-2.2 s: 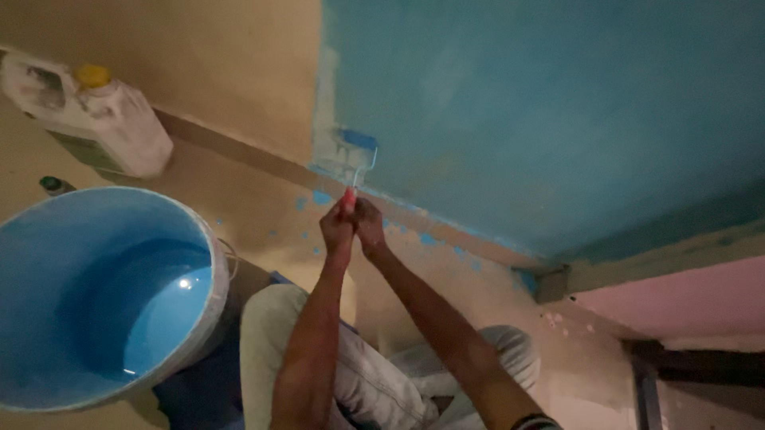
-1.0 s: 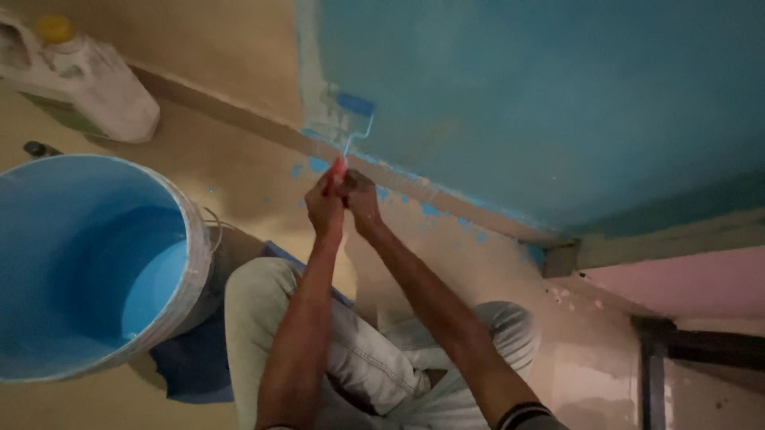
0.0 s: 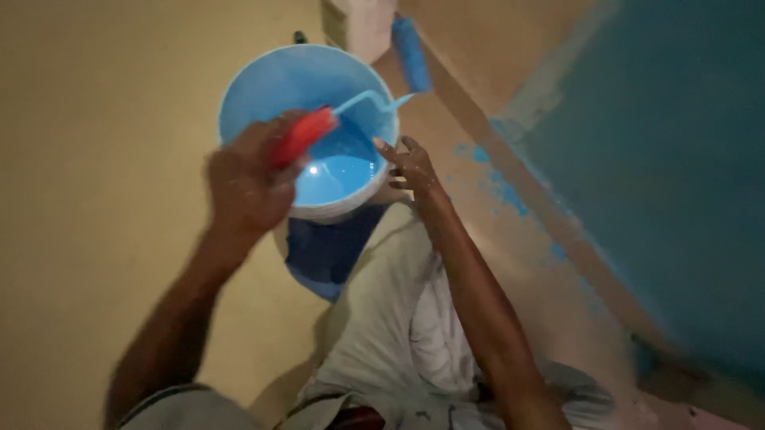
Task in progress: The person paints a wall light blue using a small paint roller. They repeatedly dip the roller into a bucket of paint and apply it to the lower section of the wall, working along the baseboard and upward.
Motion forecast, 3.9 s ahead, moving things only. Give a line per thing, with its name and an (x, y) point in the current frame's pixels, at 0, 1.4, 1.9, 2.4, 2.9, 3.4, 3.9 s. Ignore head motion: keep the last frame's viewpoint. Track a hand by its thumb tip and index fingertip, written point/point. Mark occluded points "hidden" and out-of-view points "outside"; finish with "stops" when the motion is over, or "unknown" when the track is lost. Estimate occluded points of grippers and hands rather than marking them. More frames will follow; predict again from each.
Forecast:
small paint roller with red handle: (356, 100) hidden (166, 173) (323, 89) outside outside outside
large bucket of blue paint: (308, 134) (206, 189) (197, 161) (232, 148) (251, 164) stops
left hand: (303, 159)/(299, 114) (235, 215)/(232, 212) (161, 191)/(175, 186) unknown
right hand: (383, 143)/(404, 140) (302, 196)/(315, 169) (263, 165)/(276, 159) (306, 195)/(302, 190) (489, 56)/(481, 70) outside outside

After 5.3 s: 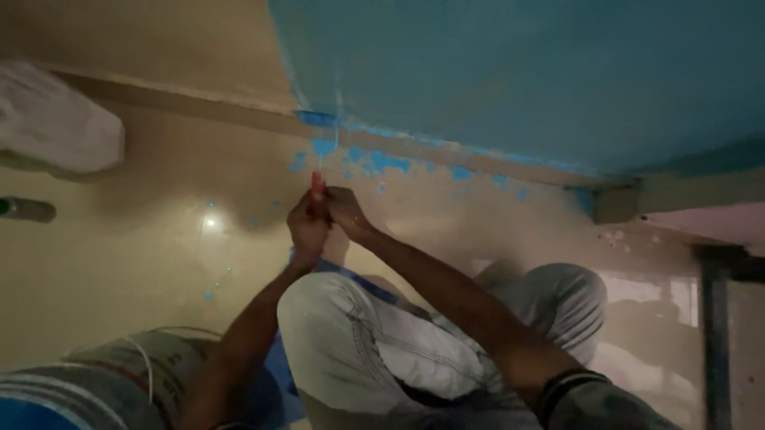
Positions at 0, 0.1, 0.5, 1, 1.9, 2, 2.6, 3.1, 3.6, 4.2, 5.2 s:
small paint roller with red handle: (322, 161) (317, 159) (308, 153) (297, 132) (287, 91) (294, 116) (303, 94) (323, 159) (332, 139) (288, 56) outside
left hand: (319, 190)/(323, 185) (314, 189)/(317, 181) (304, 183)/(311, 183) (291, 165)/(299, 169) (287, 146)/(278, 127) (296, 165)/(287, 147) (301, 155)/(292, 135) (322, 186)/(322, 182) (329, 180)/(324, 163) (295, 134)/(282, 105) outside
right hand: (311, 188)/(314, 205) (305, 185)/(310, 202) (294, 186)/(298, 199) (289, 167)/(294, 184) (278, 146)/(281, 151) (285, 161)/(290, 169) (298, 154)/(299, 152) (312, 187)/(312, 189) (324, 178)/(323, 173) (286, 130)/(288, 122) outside

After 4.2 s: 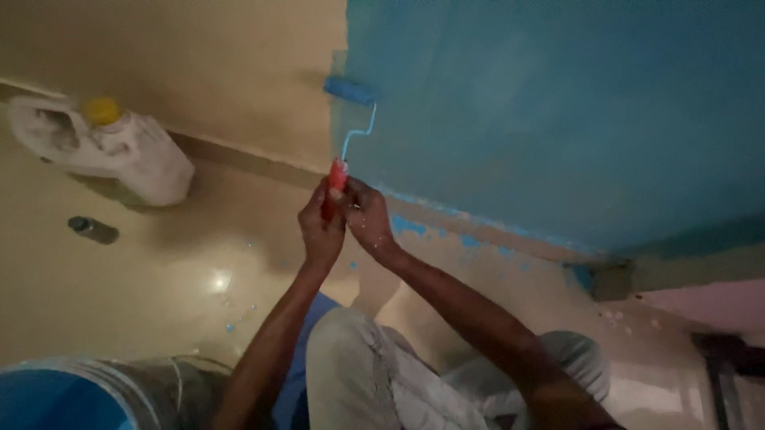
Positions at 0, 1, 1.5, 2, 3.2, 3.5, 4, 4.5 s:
small paint roller with red handle: (347, 139) outside outside outside (357, 213) (337, 220) (358, 207) (350, 210)
left hand: (342, 196)/(335, 173) (359, 92)/(357, 68) (365, 52)/(368, 32) outside (340, 252)/(340, 234) (309, 247)/(313, 230) (334, 221)/(349, 211) (333, 226)/(344, 215)
right hand: (336, 192)/(336, 187) (360, 88)/(358, 87) (360, 56)/(365, 61) outside (335, 243)/(331, 249) (305, 232)/(295, 243) (332, 212)/(318, 218) (320, 224)/(311, 232)

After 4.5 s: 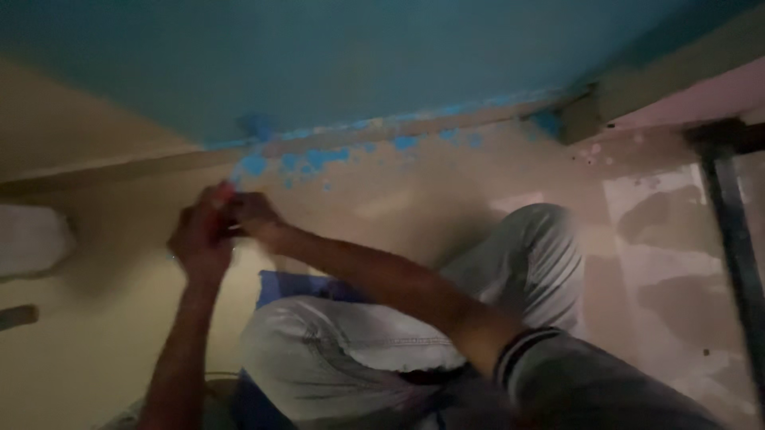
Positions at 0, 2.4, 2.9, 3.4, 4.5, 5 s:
small paint roller with red handle: (241, 170) (488, 71) (384, 101) (389, 113) (471, 56) (240, 86)
left hand: (226, 202)/(230, 185) (446, 118)/(460, 96) (374, 147)/(385, 126) (379, 153)/(385, 134) (440, 111)/(451, 84) (233, 143)/(225, 114)
right hand: (220, 200)/(218, 212) (430, 118)/(420, 116) (351, 129)/(339, 144) (364, 138)/(347, 154) (419, 103)/(404, 104) (223, 137)/(219, 152)

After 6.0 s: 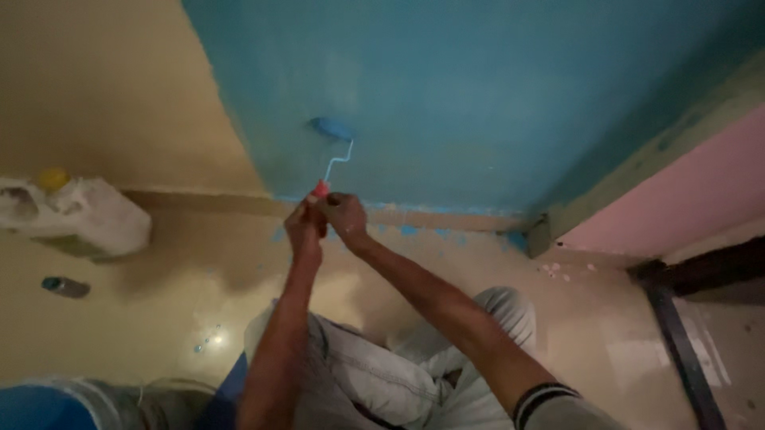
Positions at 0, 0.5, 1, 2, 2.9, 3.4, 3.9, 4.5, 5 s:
small paint roller with red handle: (331, 165) (353, 161) (329, 42) (300, 119) (362, 88) outside (380, 152) (444, 89) outside
left hand: (312, 191)/(319, 185) (345, 186)/(354, 182) (322, 106)/(334, 98) (294, 148)/(304, 146) (355, 125)/(363, 119) outside (373, 173)/(377, 184) (437, 126)/(443, 139) outside
right hand: (305, 191)/(318, 200) (344, 187)/(351, 197) (325, 105)/(331, 114) (295, 151)/(307, 156) (359, 130)/(366, 137) outside/(383, 11) (373, 180)/(375, 183) (433, 127)/(435, 127) outside/(496, 18)

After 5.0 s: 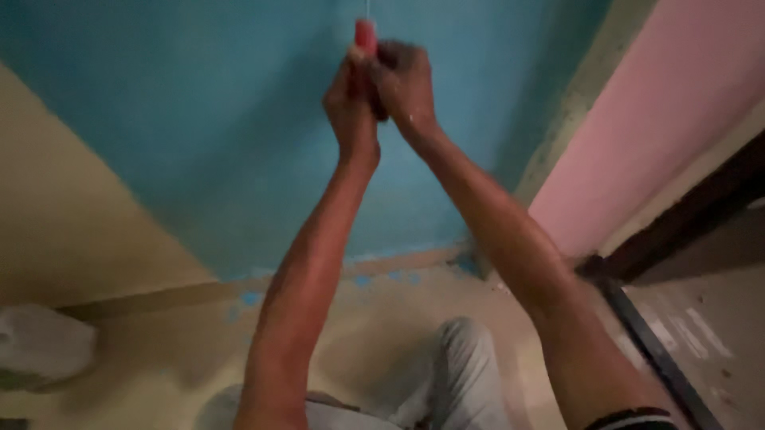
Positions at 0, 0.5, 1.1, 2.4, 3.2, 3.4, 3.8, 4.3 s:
small paint roller with red handle: (367, 14) (379, 180) (401, 169) (447, 75) (500, 72) (483, 135) (516, 71) (438, 182)
left hand: (359, 77)/(368, 68) (378, 207)/(382, 201) (398, 194)/(405, 186) (449, 65)/(452, 94) (500, 77)/(505, 67) (478, 164)/(485, 175) (504, 112)/(510, 114) (434, 200)/(436, 205)
right hand: (360, 70)/(369, 89) (373, 209)/(382, 220) (396, 199)/(404, 205) (452, 65)/(452, 77) (506, 69)/(506, 69) (478, 171)/(479, 179) (511, 109)/(509, 122) (429, 205)/(431, 219)

